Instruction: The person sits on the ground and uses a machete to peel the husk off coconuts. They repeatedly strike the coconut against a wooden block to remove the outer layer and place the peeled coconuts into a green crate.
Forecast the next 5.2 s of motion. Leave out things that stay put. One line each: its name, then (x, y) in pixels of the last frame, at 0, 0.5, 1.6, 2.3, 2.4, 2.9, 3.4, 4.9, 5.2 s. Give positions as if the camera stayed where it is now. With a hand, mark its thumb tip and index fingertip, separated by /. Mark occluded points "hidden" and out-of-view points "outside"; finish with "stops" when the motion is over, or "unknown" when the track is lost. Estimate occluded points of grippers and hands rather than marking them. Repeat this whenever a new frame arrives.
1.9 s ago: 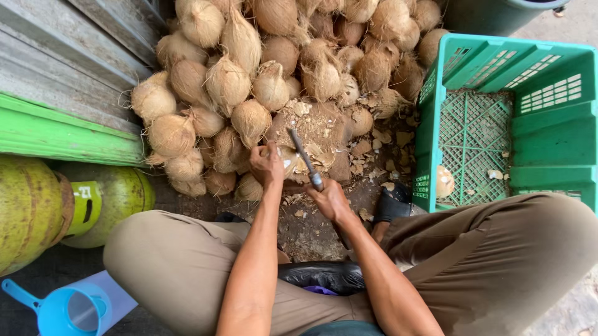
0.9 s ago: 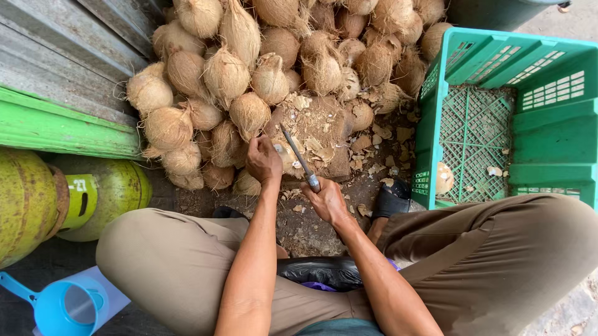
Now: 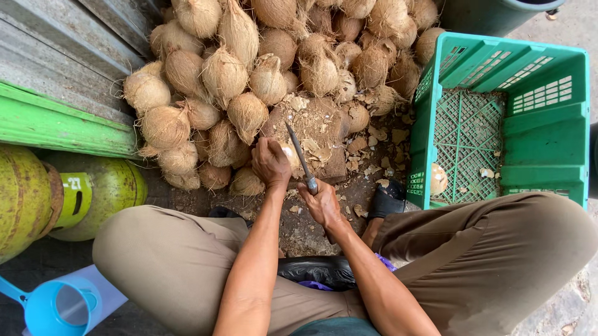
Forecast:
machete with wooden handle: (310, 181) (311, 174) (318, 167) (327, 166) (314, 176) (325, 162) (310, 170) (312, 164) (310, 177)
left hand: (271, 139)/(274, 149) (272, 137)/(275, 142) (275, 139)/(278, 145) (278, 142)/(280, 147) (280, 144)/(281, 148) (288, 141)/(276, 146) (285, 144)/(272, 147) (266, 137)/(270, 146) (270, 140)/(271, 148)
right hand: (302, 184)/(312, 197) (305, 186)/(310, 195) (308, 177)/(314, 187) (313, 177)/(319, 187) (304, 189)/(306, 193) (311, 173)/(319, 183) (299, 182)/(308, 191) (308, 182)/(310, 191) (310, 175)/(311, 188)

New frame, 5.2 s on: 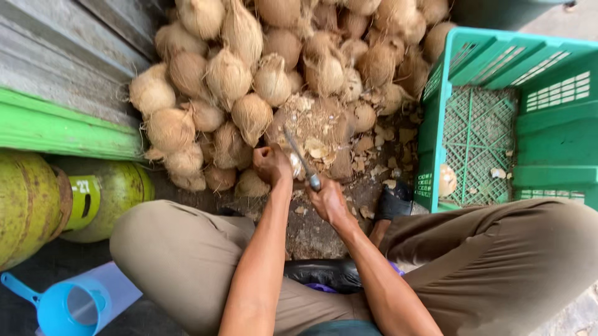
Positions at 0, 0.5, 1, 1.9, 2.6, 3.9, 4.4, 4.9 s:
machete with wooden handle: (312, 177) (316, 171) (310, 176) (300, 165) (323, 160) (311, 159) (318, 214) (321, 185)
peeled coconut with white patches: (287, 164) (285, 160) (280, 164) (390, 142) (413, 123) (449, 181) (454, 204) (454, 204)
brown fibrous coconut: (251, 117) (251, 117) (251, 117) (251, 117) (251, 117) (251, 117) (251, 117) (239, 115)
left hand: (272, 140)/(272, 148) (270, 140)/(270, 152) (267, 138)/(266, 156) (403, 133)/(389, 117) (419, 106)/(394, 100) (468, 200)/(472, 177) (337, 103)/(310, 90) (263, 114)/(201, 101)
right hand: (311, 176)/(313, 188) (312, 181)/(310, 186) (304, 185)/(303, 193) (297, 178)/(301, 183) (315, 169)/(321, 176) (298, 163)/(306, 175) (306, 174)/(311, 184) (310, 197)/(316, 201)

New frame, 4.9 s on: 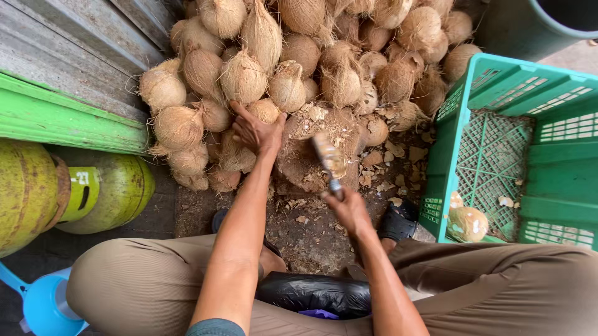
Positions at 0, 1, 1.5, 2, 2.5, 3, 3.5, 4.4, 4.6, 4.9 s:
machete with wooden handle: (335, 184) (358, 161) (351, 166) (350, 171) (356, 164) (351, 165) (363, 162) (326, 181) (328, 180) (331, 150)
brown fibrous coconut: (263, 116) (297, 162) (300, 157) (296, 163) (305, 160) (300, 157) (300, 155) (296, 157) (299, 157) (292, 159)
left hand: (284, 116)/(230, 101) (292, 138)/(283, 140) (286, 144)/(288, 151) (312, 150)/(287, 123) (295, 138)/(283, 124) (289, 135)/(274, 131) (288, 139)/(272, 134) (293, 133)/(279, 127) (302, 136)/(285, 135) (294, 143)/(278, 137)
right hand: (324, 194)/(329, 198) (344, 169)/(345, 170) (332, 173)/(336, 186) (336, 172)/(340, 183) (342, 167)/(345, 179) (334, 170)/(335, 182) (336, 174)/(339, 185) (321, 189)/(323, 197) (320, 185)/(322, 194) (322, 163)/(329, 162)

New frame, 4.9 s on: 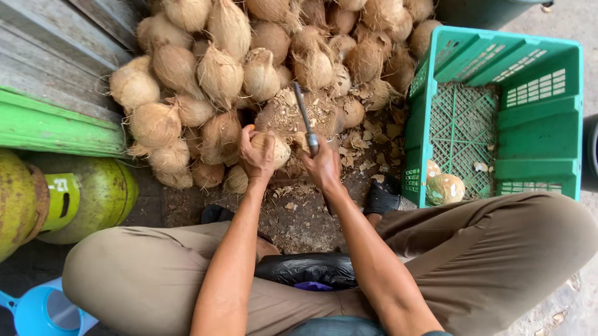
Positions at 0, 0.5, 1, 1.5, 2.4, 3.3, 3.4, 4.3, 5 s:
machete with wooden handle: (311, 138) (302, 128) (417, 31) (452, 51) (323, 164) (319, 168) (320, 165) (311, 168) (318, 166)
brown fibrous coconut: (270, 150) (270, 150) (270, 151) (271, 151) (277, 147) (280, 142) (280, 143) stops
left hand: (271, 133)/(253, 127) (267, 136)/(256, 133) (268, 136)/(256, 133) (277, 137)/(244, 129) (277, 133)/(270, 128) (265, 124)/(274, 133) (265, 122)/(274, 129) (269, 132)/(272, 139) (270, 125)/(273, 132)
right hand: (303, 153)/(310, 152) (306, 142)/(307, 132) (413, 46)/(420, 38) (436, 50)/(438, 56) (315, 170)/(319, 177) (308, 176)/(312, 186) (310, 170)/(310, 174) (305, 179)/(309, 187) (310, 177)/(312, 180)

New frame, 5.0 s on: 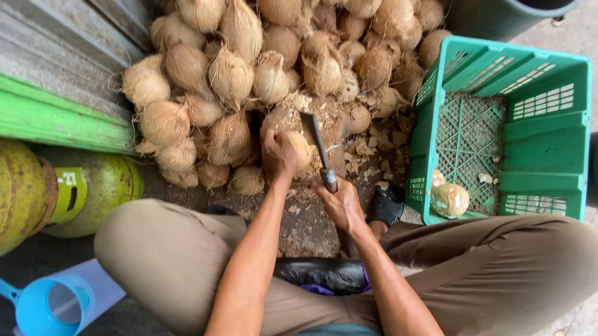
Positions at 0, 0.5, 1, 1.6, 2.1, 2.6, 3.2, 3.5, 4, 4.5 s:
machete with wooden handle: (328, 175) (322, 175) (322, 176) (321, 178) (334, 172) (316, 178) (325, 178) (321, 175) (328, 172) (315, 180)
left hand: (280, 130)/(283, 137) (279, 130)/(278, 143) (273, 127)/(276, 136) (284, 126)/(276, 132) (273, 128)/(276, 135) (277, 129)/(274, 133) (271, 132)/(271, 132) (273, 130)/(272, 132) (278, 135)/(275, 137) (276, 121)/(274, 132)
right hand: (319, 185)/(320, 188) (314, 186)/(320, 195) (309, 186)/(314, 197) (314, 184)/(312, 191) (318, 177)/(318, 189) (302, 182)/(303, 185) (312, 183)/(310, 190) (310, 183)/(313, 196) (314, 182)/(318, 191) (305, 182)/(315, 192)

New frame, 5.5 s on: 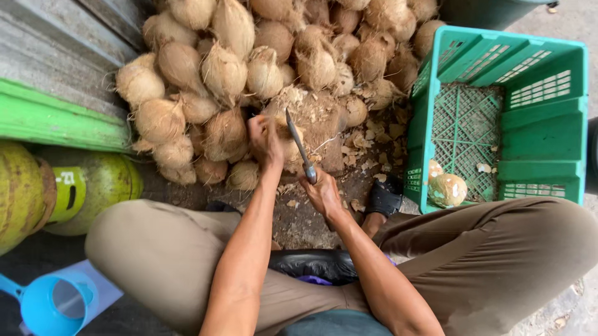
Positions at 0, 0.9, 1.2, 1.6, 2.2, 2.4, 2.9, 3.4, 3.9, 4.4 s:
machete with wooden handle: (309, 170) (316, 169) (332, 159) (336, 158) (316, 164) (314, 162) (318, 162) (326, 163) (318, 154) (308, 169)
brown fibrous coconut: (283, 139) (283, 142) (284, 142) (286, 142) (287, 146) (287, 142) (282, 137) (282, 147) (282, 137) (281, 151)
right hand: (302, 179)/(307, 186) (304, 179)/(305, 189) (313, 162)/(319, 179) (315, 167)/(321, 187) (306, 172)/(310, 180) (308, 174)/(308, 183) (306, 175)/(305, 179) (310, 166)/(316, 180) (306, 164)/(312, 176) (300, 174)/(310, 183)

